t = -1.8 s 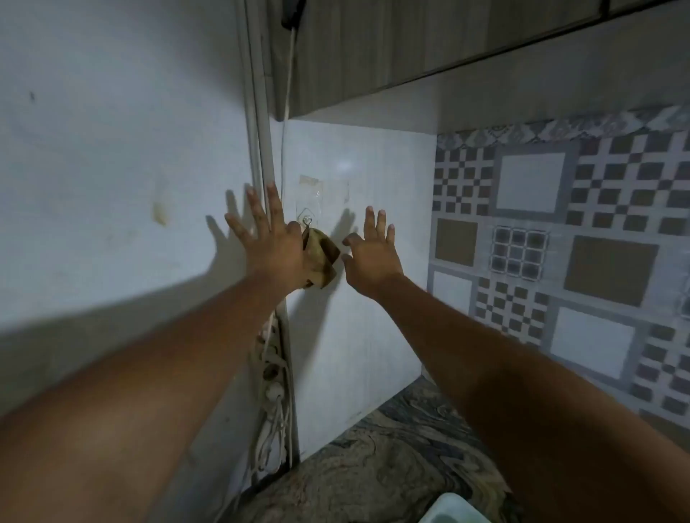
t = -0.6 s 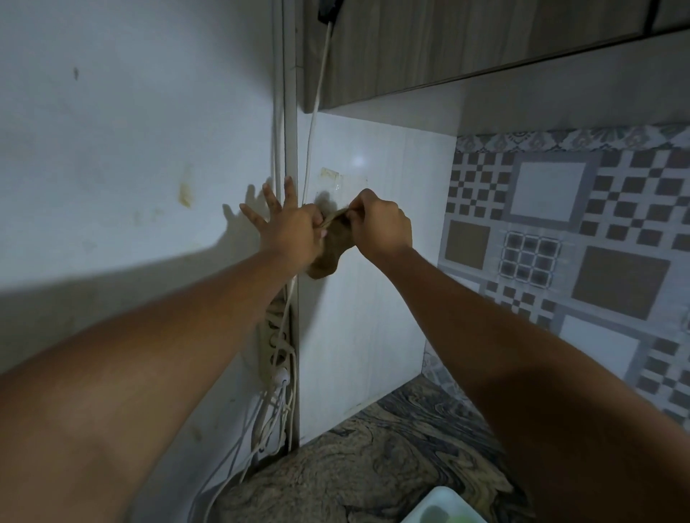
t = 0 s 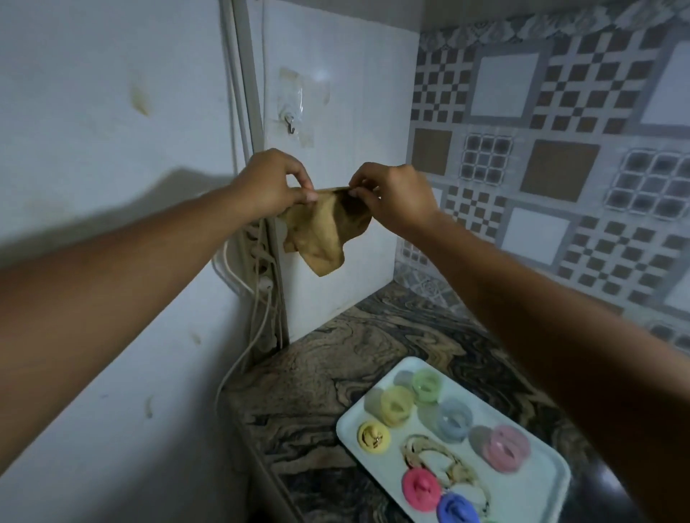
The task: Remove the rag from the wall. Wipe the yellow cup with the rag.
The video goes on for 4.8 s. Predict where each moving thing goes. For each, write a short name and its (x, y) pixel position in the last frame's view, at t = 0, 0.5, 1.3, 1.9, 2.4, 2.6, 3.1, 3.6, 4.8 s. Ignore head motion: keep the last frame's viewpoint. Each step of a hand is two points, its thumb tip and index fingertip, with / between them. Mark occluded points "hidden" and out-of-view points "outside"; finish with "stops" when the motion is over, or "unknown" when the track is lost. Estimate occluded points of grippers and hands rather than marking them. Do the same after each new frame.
tan rag: (325, 226) (391, 307) (434, 304) (458, 329) (440, 375) (435, 380) (442, 370) (468, 340) (499, 320)
translucent yellow cup: (396, 404) (396, 404) (396, 404) (396, 404) (396, 404) (398, 407) (418, 368) (446, 334) (467, 323)
left hand: (321, 198)/(314, 193) (397, 284)/(401, 284) (454, 277)/(455, 278) (458, 282)/(458, 275) (389, 417)/(394, 409) (384, 409)/(389, 412) (415, 348)/(423, 347) (432, 314)/(444, 310) (471, 300)/(480, 291)
right hand: (357, 186)/(352, 184) (427, 281)/(428, 284) (442, 312)/(446, 298) (468, 323)/(466, 330) (448, 371)/(438, 368) (444, 378)/(432, 369) (450, 366)/(439, 344) (447, 363)/(474, 327) (477, 355)/(496, 322)

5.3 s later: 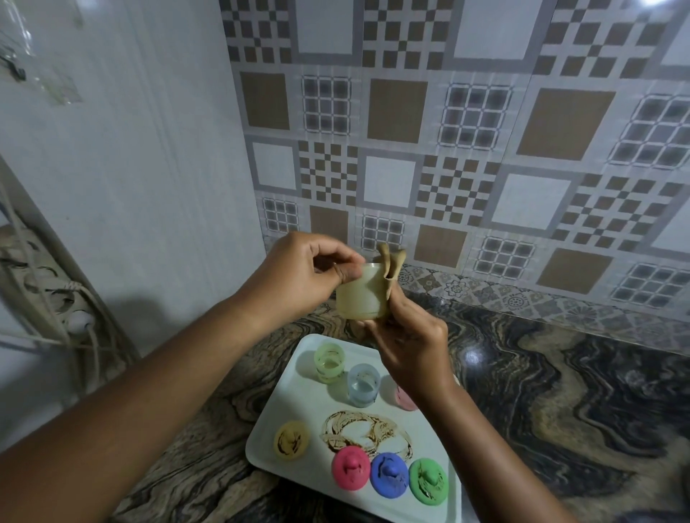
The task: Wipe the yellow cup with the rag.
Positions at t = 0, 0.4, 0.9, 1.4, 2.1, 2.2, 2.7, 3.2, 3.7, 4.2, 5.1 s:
tan rag: (391, 273) (394, 267) (402, 265) (406, 266) (422, 257) (419, 258) (424, 257) (431, 259) (433, 261) (414, 260) (411, 255)
translucent yellow cup: (361, 291) (365, 286) (371, 280) (372, 283) (386, 274) (384, 275) (388, 275) (394, 272) (398, 277) (383, 288) (383, 274)
left hand: (361, 269)/(366, 256) (365, 263)/(366, 256) (362, 261)/(366, 253) (369, 259)/(382, 249) (362, 250)/(376, 236) (364, 254)/(375, 244) (360, 248)/(380, 238) (371, 245)/(386, 226) (385, 246)/(397, 227) (393, 259)/(403, 247) (380, 245)/(391, 238)
right hand: (363, 317)/(385, 277) (364, 310)/(389, 273) (378, 305)/(396, 269) (383, 306)/(399, 273) (398, 289)/(413, 263) (395, 296)/(412, 265) (400, 299)/(417, 263) (404, 296)/(419, 264) (404, 297)/(423, 266) (384, 312)/(408, 272) (394, 301)/(414, 267)

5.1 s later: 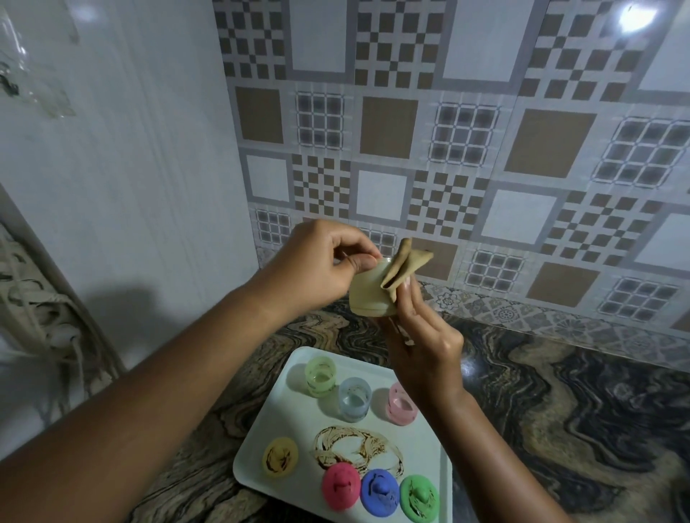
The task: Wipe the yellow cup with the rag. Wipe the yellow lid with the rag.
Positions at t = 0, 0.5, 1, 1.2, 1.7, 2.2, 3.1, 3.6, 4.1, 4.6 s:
tan rag: (401, 270) (384, 282) (303, 300) (277, 297) (247, 324) (241, 333) (294, 392) (304, 423) (307, 423) (300, 423)
translucent yellow cup: (372, 289) (347, 287) (274, 301) (254, 310) (226, 344) (225, 359) stops
yellow lid: (280, 456) (280, 456) (280, 456) (280, 456) (280, 456) (280, 456) (280, 456) (280, 456) (280, 461) (284, 418)
left hand: (370, 260)/(380, 254) (334, 265)/(344, 262) (265, 296)/(269, 294) (242, 313)/(245, 318) (214, 359)/(218, 361) (219, 371)/(224, 368) (271, 404)/(273, 392) (279, 454)/(281, 443) (279, 453)/(290, 442) (283, 412)/(284, 400)
right hand: (384, 315)/(404, 282) (389, 311)/(396, 279) (313, 303)/(311, 281) (286, 309)/(280, 299) (253, 338)/(253, 330) (250, 345)/(249, 336) (302, 398)/(298, 380) (313, 435)/(309, 414) (317, 436)/(311, 416) (309, 417)/(303, 397)

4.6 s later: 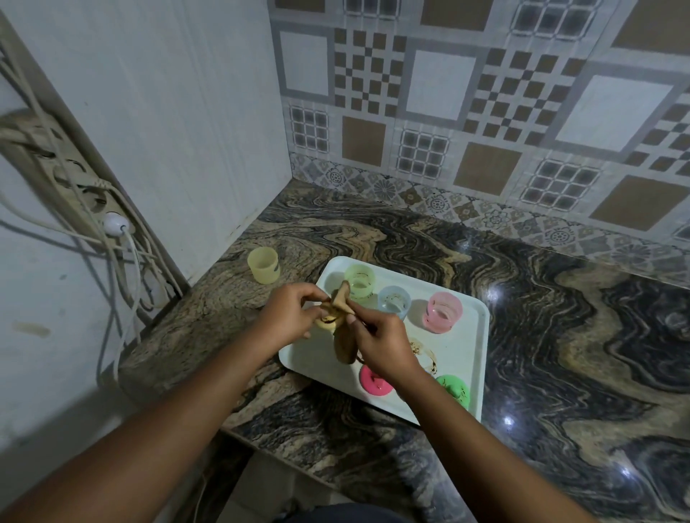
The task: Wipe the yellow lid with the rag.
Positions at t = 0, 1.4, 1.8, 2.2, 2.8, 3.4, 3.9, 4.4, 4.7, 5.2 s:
tan rag: (343, 320) (356, 267) (360, 262) (358, 260) (361, 257) (367, 256) (360, 256) (355, 248) (351, 250) (349, 245)
yellow lid: (327, 316) (340, 268) (348, 269) (352, 280) (350, 267) (356, 266) (351, 271) (346, 266) (335, 247) (332, 242)
left hand: (326, 310)/(327, 300) (332, 269)/(348, 266) (339, 278)/(345, 268) (341, 271)/(354, 269) (341, 258)/(355, 254) (348, 261)/(354, 256) (341, 261)/(357, 259) (338, 260)/(358, 262) (336, 258)/(335, 249) (326, 247)/(337, 238)
right hand: (353, 315)/(346, 298) (374, 280)/(362, 260) (379, 275)/(367, 254) (381, 276)/(367, 255) (379, 268)/(368, 248) (385, 269)/(374, 247) (385, 272)/(371, 251) (378, 264)/(364, 243) (371, 267)/(360, 247) (369, 265)/(357, 242)

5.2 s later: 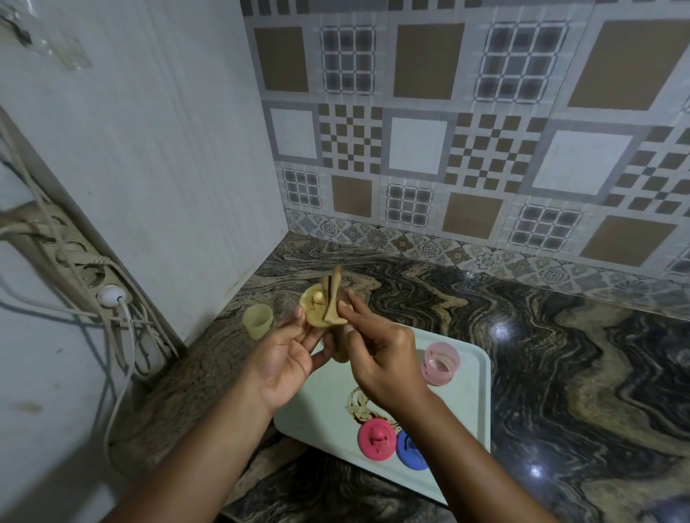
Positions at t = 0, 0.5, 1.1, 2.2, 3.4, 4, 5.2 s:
tan rag: (334, 307) (337, 303) (345, 308) (351, 302) (347, 295) (344, 302) (351, 304)
yellow lid: (318, 304) (327, 312) (329, 304) (339, 314) (336, 306) (330, 296) (338, 307)
left hand: (311, 311)/(322, 301) (322, 320)/(325, 308) (328, 322)/(326, 310) (332, 320)/(335, 313) (335, 319)/(328, 312) (330, 313)/(331, 303) (340, 321)/(347, 305)
right hand: (354, 326)/(342, 303) (359, 319)/(347, 296) (364, 325)/(353, 304) (373, 319)/(360, 297) (365, 320)/(355, 294) (360, 330)/(350, 304) (369, 324)/(358, 301)

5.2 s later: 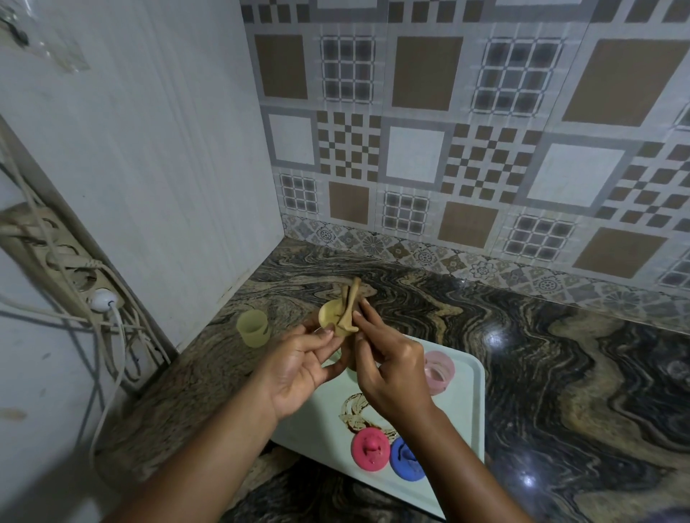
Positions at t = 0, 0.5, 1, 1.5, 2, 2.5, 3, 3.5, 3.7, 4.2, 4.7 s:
tan rag: (347, 313) (344, 305) (348, 299) (345, 300) (349, 305) (344, 311) (345, 299) (347, 299) stops
left hand: (336, 330)/(343, 314) (341, 328)/(338, 315) (337, 324)/(331, 320) (325, 315)/(340, 308) (320, 308)/(341, 306) (329, 325)/(329, 316) (340, 327)/(339, 308) (341, 328)/(339, 311) (327, 311)/(343, 305) (333, 322)/(332, 315) (335, 326)/(338, 321)

